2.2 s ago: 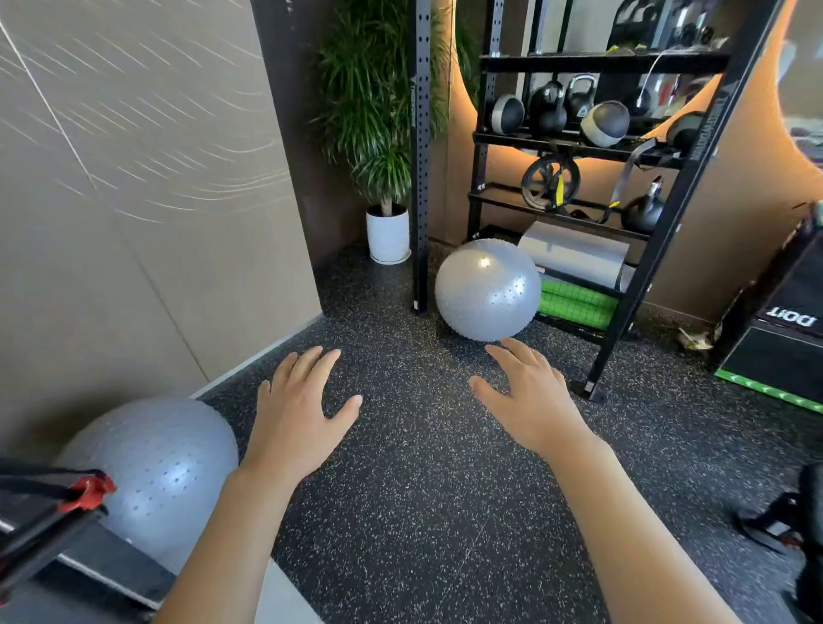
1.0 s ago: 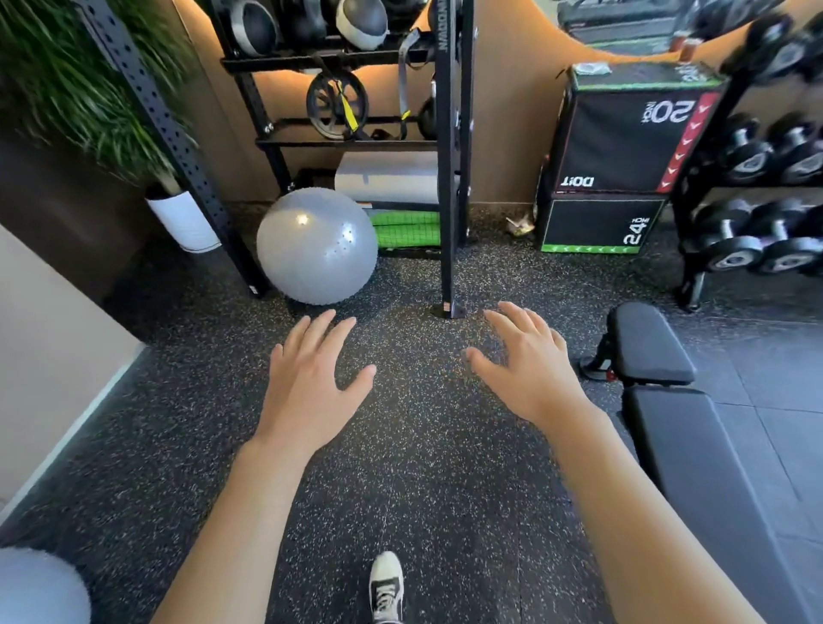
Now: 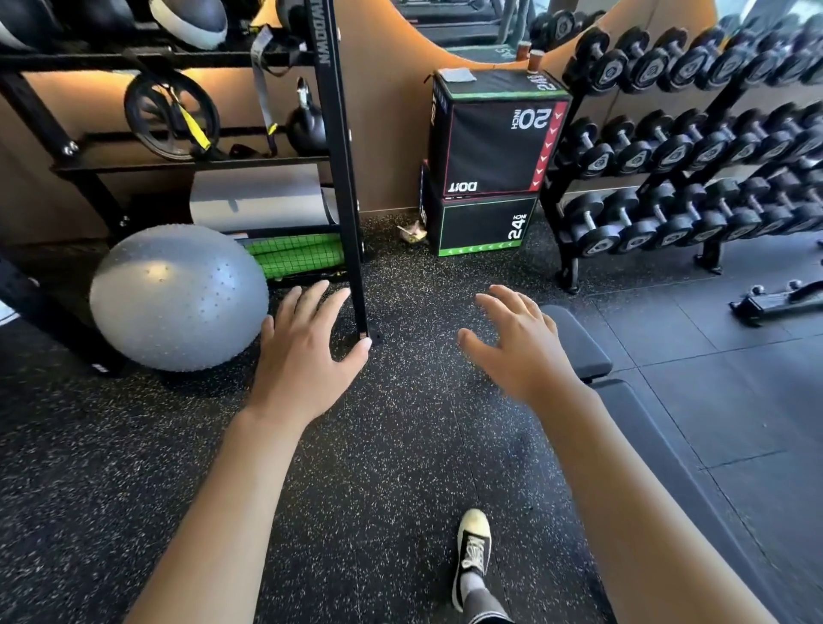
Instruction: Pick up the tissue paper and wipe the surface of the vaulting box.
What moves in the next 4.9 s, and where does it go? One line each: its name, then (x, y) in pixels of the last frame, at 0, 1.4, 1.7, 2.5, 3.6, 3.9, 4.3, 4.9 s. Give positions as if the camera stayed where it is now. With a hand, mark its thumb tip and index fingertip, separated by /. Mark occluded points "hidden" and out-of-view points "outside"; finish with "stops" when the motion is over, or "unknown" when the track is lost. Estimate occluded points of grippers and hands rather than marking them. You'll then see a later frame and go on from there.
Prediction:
left hand: (366, 337)/(344, 287) (458, 138)/(447, 116) (431, 114)/(423, 95) (459, 89)/(453, 73) (457, 40)/(455, 29) (453, 37)/(449, 28) (459, 42)/(455, 31) (462, 60)/(454, 56)
right hand: (463, 329)/(480, 292) (514, 148)/(526, 139) (483, 121)/(496, 115) (502, 89)/(510, 83) (485, 41)/(491, 39) (478, 40)/(482, 36) (481, 41)/(483, 40) (472, 63)/(471, 62)

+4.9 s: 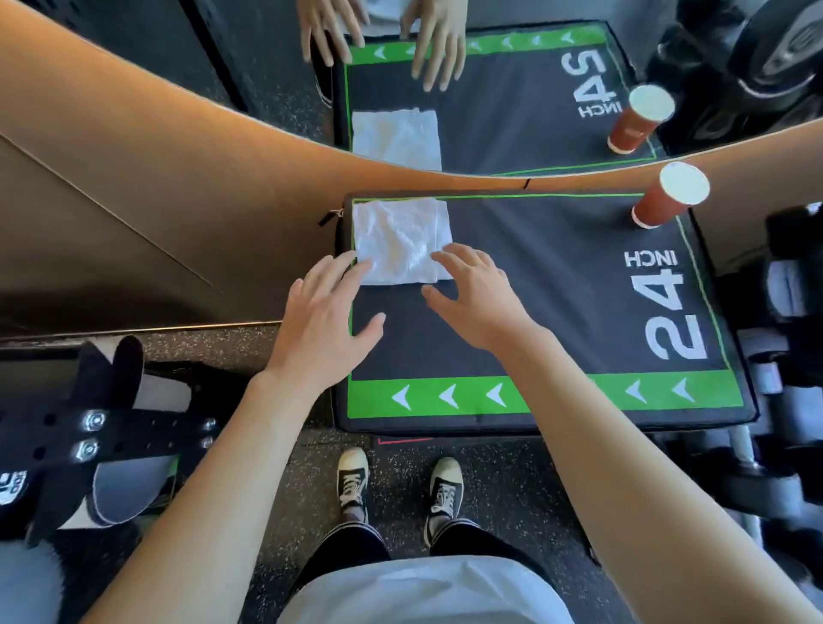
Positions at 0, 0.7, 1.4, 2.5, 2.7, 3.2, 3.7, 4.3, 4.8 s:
white tissue paper: (401, 241) (407, 256) (434, 322) (512, 376) (509, 373) (515, 386) (597, 391) (587, 537) outside
left hand: (378, 312)/(363, 265) (375, 331)/(384, 292) (369, 385)/(384, 342) (430, 389)/(452, 342) (421, 390)/(442, 343) (429, 392)/(451, 346) (504, 379)/(535, 338) (507, 463)/(552, 419) outside
right hand: (428, 287)/(435, 256) (428, 293)/(423, 276) (418, 333)/(411, 300) (472, 379)/(500, 332) (473, 373)/(496, 336) (492, 370)/(508, 367) (582, 367)/(597, 377) (583, 504)/(597, 522) outside

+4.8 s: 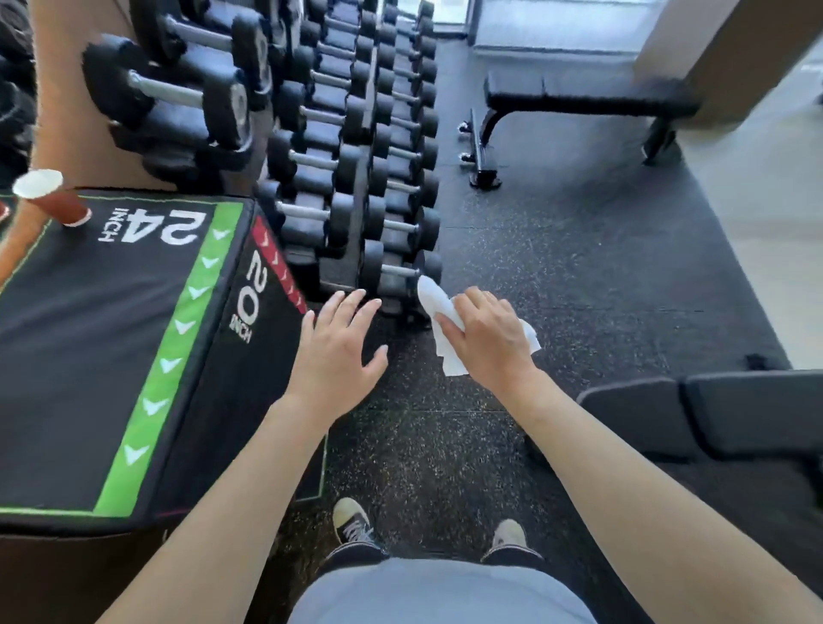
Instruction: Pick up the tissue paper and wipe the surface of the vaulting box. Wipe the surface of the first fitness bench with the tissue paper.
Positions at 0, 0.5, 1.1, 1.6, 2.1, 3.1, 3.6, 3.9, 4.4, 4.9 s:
white tissue paper: (465, 329) (701, 396) (779, 406) outside outside (663, 425) (622, 413) (603, 402) (599, 421) (606, 443)
left hand: (384, 347)/(374, 299) (623, 387)/(608, 339) (692, 386)/(681, 342) (746, 383)/(730, 339) (820, 437)/(793, 393) (614, 438)/(600, 415) (585, 439)/(574, 417) (586, 439)/(571, 416) (584, 438)/(570, 415) (573, 425)/(569, 410)
right hand: (443, 312)/(461, 316) (687, 375)/(693, 383) (768, 382)/(771, 393) outside outside (654, 417)/(652, 416) (610, 408)/(613, 409) (586, 403)/(588, 402) (588, 421)/(592, 419) (597, 446)/(598, 442)

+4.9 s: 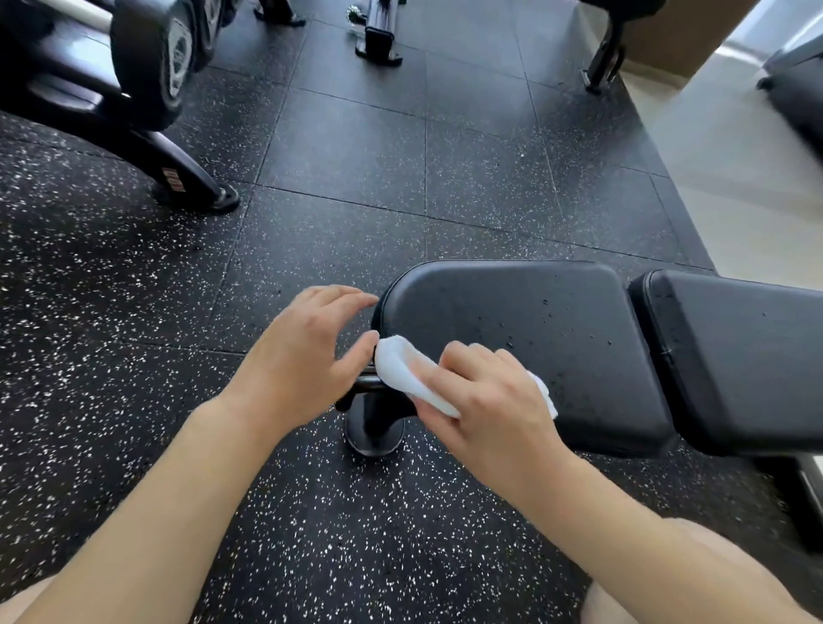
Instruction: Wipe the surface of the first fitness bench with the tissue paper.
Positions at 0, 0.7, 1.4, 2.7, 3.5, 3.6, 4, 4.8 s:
white tissue paper: (447, 382) (468, 335) (551, 277) (521, 377) (434, 318) (447, 306) (446, 336) (460, 344)
left hand: (369, 332)/(370, 297) (403, 329)/(401, 290) (414, 327)/(414, 302) (428, 323)/(444, 323) (387, 327)/(390, 293) (381, 327)/(386, 293) (389, 317)/(400, 283) (406, 299)/(430, 281)
right hand: (420, 390)/(427, 383) (435, 327)/(448, 331) (533, 258)/(541, 278) (495, 365)/(501, 366) (399, 318)/(406, 313) (418, 298)/(423, 301) (416, 334)/(417, 326) (432, 336)/(430, 324)

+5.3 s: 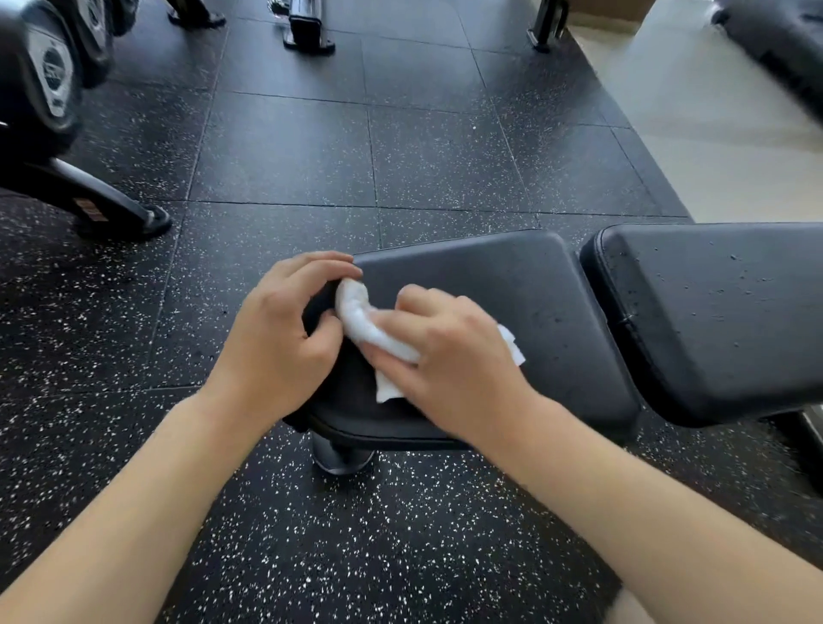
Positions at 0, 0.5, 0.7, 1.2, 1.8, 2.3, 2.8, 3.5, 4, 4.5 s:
white tissue paper: (405, 342) (478, 272) (577, 241) (602, 261) (609, 336) (621, 328) (624, 357) (603, 353) (559, 230) (537, 251)
left hand: (328, 311)/(354, 278) (417, 323)/(422, 288) (417, 325)/(423, 288) (409, 323)/(418, 294) (479, 358)/(494, 324) (445, 350)/(454, 310) (448, 353)/(453, 309) (451, 352)/(455, 305) (428, 332)/(444, 306) (412, 330)/(431, 314)
right hand: (365, 339)/(367, 325) (451, 258)/(462, 265) (562, 218)/(567, 246) (583, 230)/(581, 267) (585, 325)/(587, 322) (604, 312)/(593, 299) (623, 346)/(619, 343) (591, 344)/(588, 316) (538, 209)/(542, 234) (513, 223)/(520, 234)

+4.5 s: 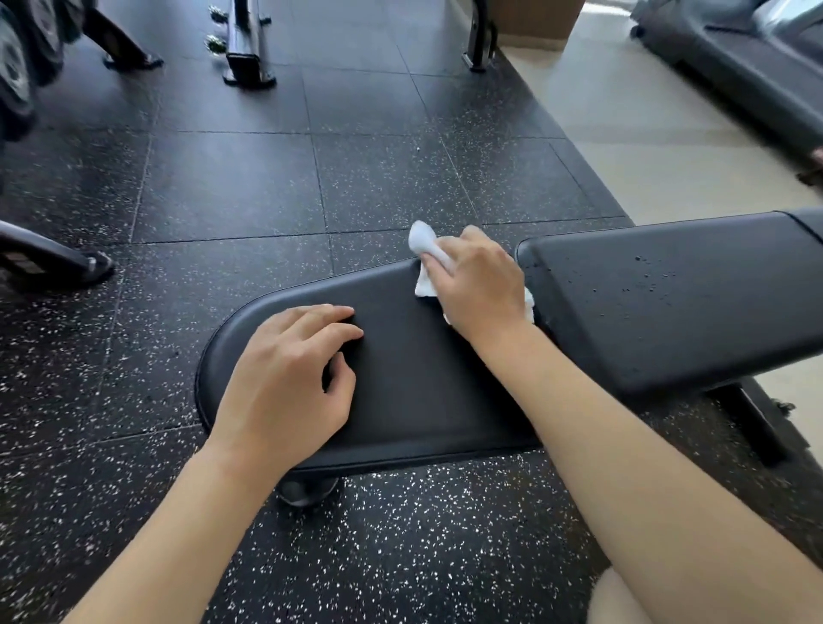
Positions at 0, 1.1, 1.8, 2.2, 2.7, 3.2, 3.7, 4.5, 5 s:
white tissue paper: (450, 270) (356, 334) (383, 281) (385, 387) (343, 369) (370, 334) (437, 258) (348, 272) (422, 250)
left hand: (331, 359)/(351, 341) (205, 414)/(193, 396) (225, 386)/(223, 363) (230, 365)/(234, 345) (262, 355)/(266, 319) (278, 337)/(271, 298) (285, 296)/(276, 292) (274, 292)/(280, 304) (278, 288)/(283, 296)
right hand: (424, 248)/(435, 255) (337, 326)/(339, 313) (357, 266)/(373, 273) (374, 376)/(368, 359) (324, 362)/(323, 348) (348, 332)/(351, 309) (431, 248)/(420, 225) (297, 255)/(320, 279) (381, 242)/(411, 259)

